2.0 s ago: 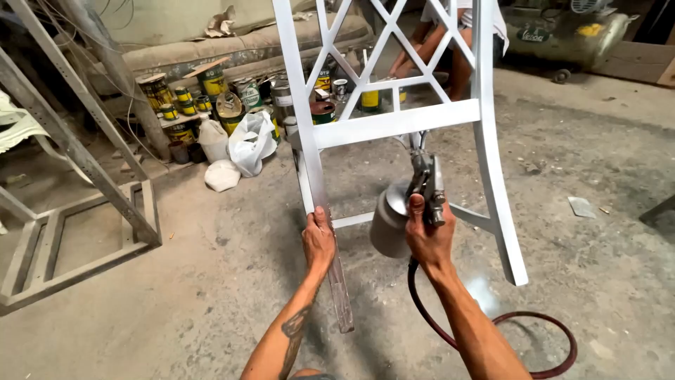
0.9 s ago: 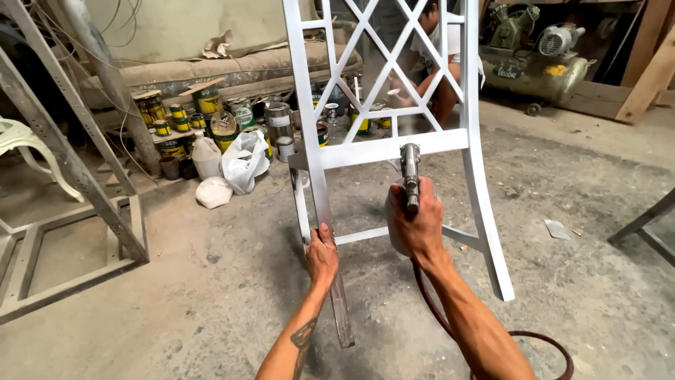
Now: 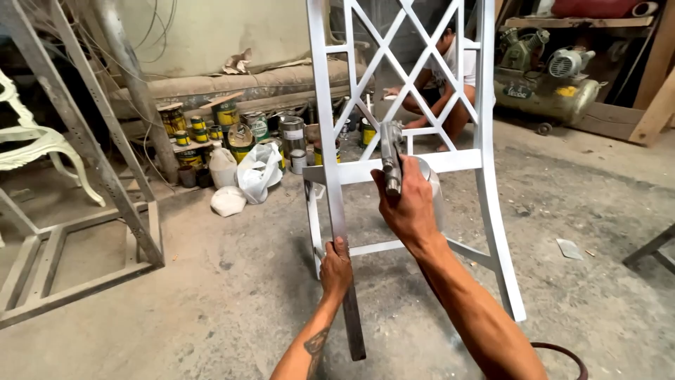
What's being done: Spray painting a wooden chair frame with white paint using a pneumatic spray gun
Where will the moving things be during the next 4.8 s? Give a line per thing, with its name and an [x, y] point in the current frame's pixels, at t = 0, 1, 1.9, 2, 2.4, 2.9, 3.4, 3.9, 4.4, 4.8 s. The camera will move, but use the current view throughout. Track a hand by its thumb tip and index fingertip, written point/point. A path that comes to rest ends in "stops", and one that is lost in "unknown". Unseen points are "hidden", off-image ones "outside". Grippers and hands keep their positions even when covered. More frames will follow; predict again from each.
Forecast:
white lattice-back chair frame: [409, 164] [404, 169] [406, 180] [406, 180] [388, 181] [379, 162] [364, 164] [366, 167] [371, 164] [373, 164]
metal spray gun with cup and hose: [394, 164] [387, 92] [499, 303] [501, 308] [484, 302] [449, 269] [347, 185] [364, 208] [386, 230] [407, 167]
left hand: [338, 238]/[339, 249] [341, 241]/[341, 253] [323, 252]/[325, 268] [322, 255]/[324, 270] [312, 274]/[315, 287] [322, 250]/[317, 263] [317, 252]/[318, 267] [319, 257]/[320, 270] [316, 251]/[320, 265] [318, 251]/[320, 265]
right hand: [375, 172]/[392, 163] [360, 95]/[381, 97] [514, 318]/[512, 325] [527, 323]/[520, 319] [506, 316]/[490, 307] [458, 269]/[450, 289] [351, 168]/[349, 218] [359, 195]/[370, 225] [387, 216]/[399, 252] [410, 154]/[408, 194]

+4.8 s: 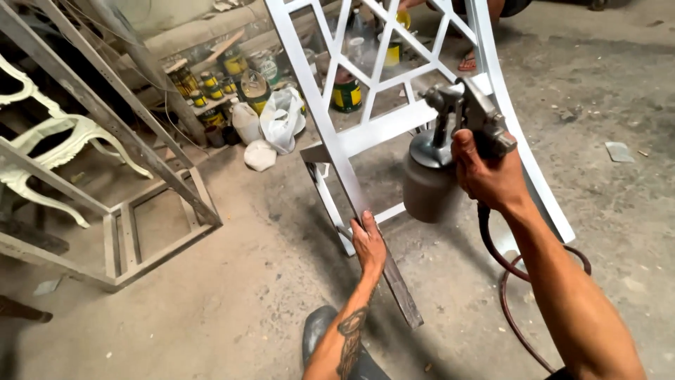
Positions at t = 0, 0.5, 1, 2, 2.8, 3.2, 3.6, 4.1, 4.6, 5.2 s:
white lattice-back chair frame: [406, 118] [409, 119] [409, 121] [406, 124] [411, 128] [411, 128] [410, 132] [415, 127] stops
metal spray gun with cup and hose: [451, 142] [460, 167] [463, 197] [413, 179] [437, 173] [422, 191] [430, 184] [472, 160] [460, 147] [456, 147]
left hand: [364, 213]/[367, 222] [366, 216]/[368, 226] [367, 219]/[369, 227] [367, 221]/[369, 226] [369, 228]/[370, 233] [371, 229]/[371, 234] [370, 229]/[370, 233] [371, 227]/[371, 233] stops
right hand: [454, 129]/[454, 169] [464, 147]/[472, 194] [469, 186]/[472, 231] [394, 191]/[410, 175] [413, 182]/[434, 177] [398, 203]/[416, 192] [408, 193]/[425, 185] [457, 160]/[477, 157] [439, 153]/[457, 149] [441, 148]/[460, 142]

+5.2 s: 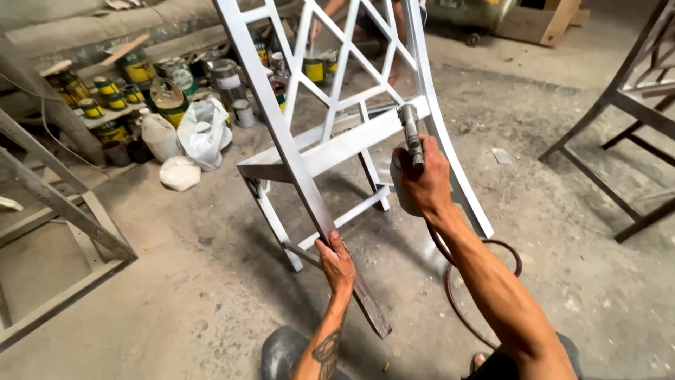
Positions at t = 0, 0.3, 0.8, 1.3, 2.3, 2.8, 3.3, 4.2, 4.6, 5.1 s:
white lattice-back chair frame: [364, 135] [363, 139] [356, 129] [350, 158] [356, 159] [316, 119] [331, 145] [346, 154] [342, 157] [340, 157]
metal spray gun with cup and hose: [410, 150] [397, 139] [435, 195] [458, 180] [404, 15] outside outside outside outside outside
left hand: [332, 236]/[331, 242] [333, 241]/[332, 247] [323, 233]/[323, 242] [326, 235]/[310, 251] [331, 239]/[320, 253] [329, 229]/[314, 239] [323, 239]/[309, 251] [329, 235]/[313, 246] [329, 233]/[314, 242] [329, 232]/[313, 239]
right hand: [398, 151]/[413, 145] [385, 157]/[400, 144] [426, 200]/[425, 193] [458, 170]/[444, 177] outside/[427, 16] outside outside outside outside outside

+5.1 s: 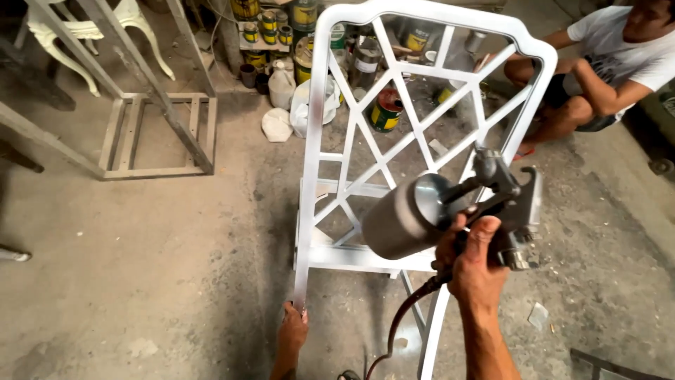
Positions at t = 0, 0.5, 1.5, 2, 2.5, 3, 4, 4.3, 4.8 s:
white lattice-back chair frame: [364, 256] [358, 239] [352, 242] [360, 257] [367, 262] [368, 259] [371, 261] [369, 264] [366, 260]
metal spray gun with cup and hose: [454, 206] [414, 202] [431, 214] [458, 204] [488, 211] [496, 224] [493, 218] [465, 216] [424, 208]
right hand: [492, 216]/[456, 222] [453, 200]/[417, 212] [465, 220]/[440, 224] [494, 212]/[463, 223] [507, 219]/[494, 230] [498, 219]/[507, 216] [480, 217]/[498, 227] [455, 218]/[476, 219] [422, 223]/[441, 190]

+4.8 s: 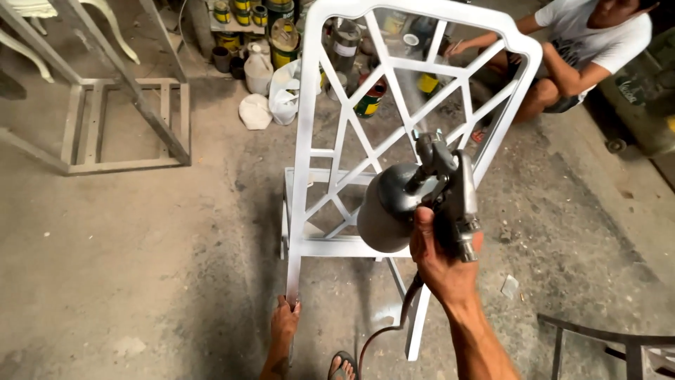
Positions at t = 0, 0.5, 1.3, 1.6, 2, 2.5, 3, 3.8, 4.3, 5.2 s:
white lattice-back chair frame: [353, 245] [344, 235] [365, 256] [365, 260] [363, 257] [364, 248] [362, 242] [349, 274] [392, 272] [336, 300]
metal spray gun with cup and hose: [420, 198] [420, 244] [419, 314] [389, 341] outside outside outside outside outside outside
left hand: [300, 301]/[287, 301] [299, 304]/[288, 302] [298, 308]/[278, 304] [298, 309]/[276, 302] [297, 309]/[279, 303] [303, 305]/[279, 298] [296, 302]/[278, 296] [299, 317]/[286, 317] [299, 306]/[289, 307] [295, 337]/[286, 339]
right hand: [419, 213]/[435, 181] [435, 255]/[425, 263] [462, 338]/[455, 336] [401, 338]/[398, 364] outside outside outside outside outside outside

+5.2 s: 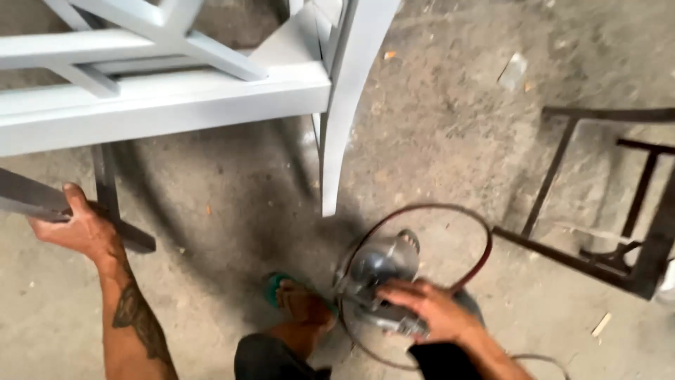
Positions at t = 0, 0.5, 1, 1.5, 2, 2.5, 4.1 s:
white lattice-back chair frame: [169, 111] [178, 164] [201, 137] [202, 108] [239, 199] [155, 85] [263, 208]
metal spray gun with cup and hose: [378, 290] [478, 194] [491, 219] [477, 219] [463, 210] [451, 205] [468, 184]
left hand: [67, 187]/[47, 193] [123, 214]/[110, 220] [177, 182]/[162, 184] [169, 177]/[169, 186] [195, 240]/[199, 249] [155, 174]/[128, 188] [357, 269]/[346, 256]
right hand: [407, 331]/[377, 292] [483, 209]/[478, 215] [507, 221]/[496, 231] [493, 223]/[481, 224] [475, 208]/[465, 211] [461, 210]/[454, 213] [497, 194]/[479, 186]

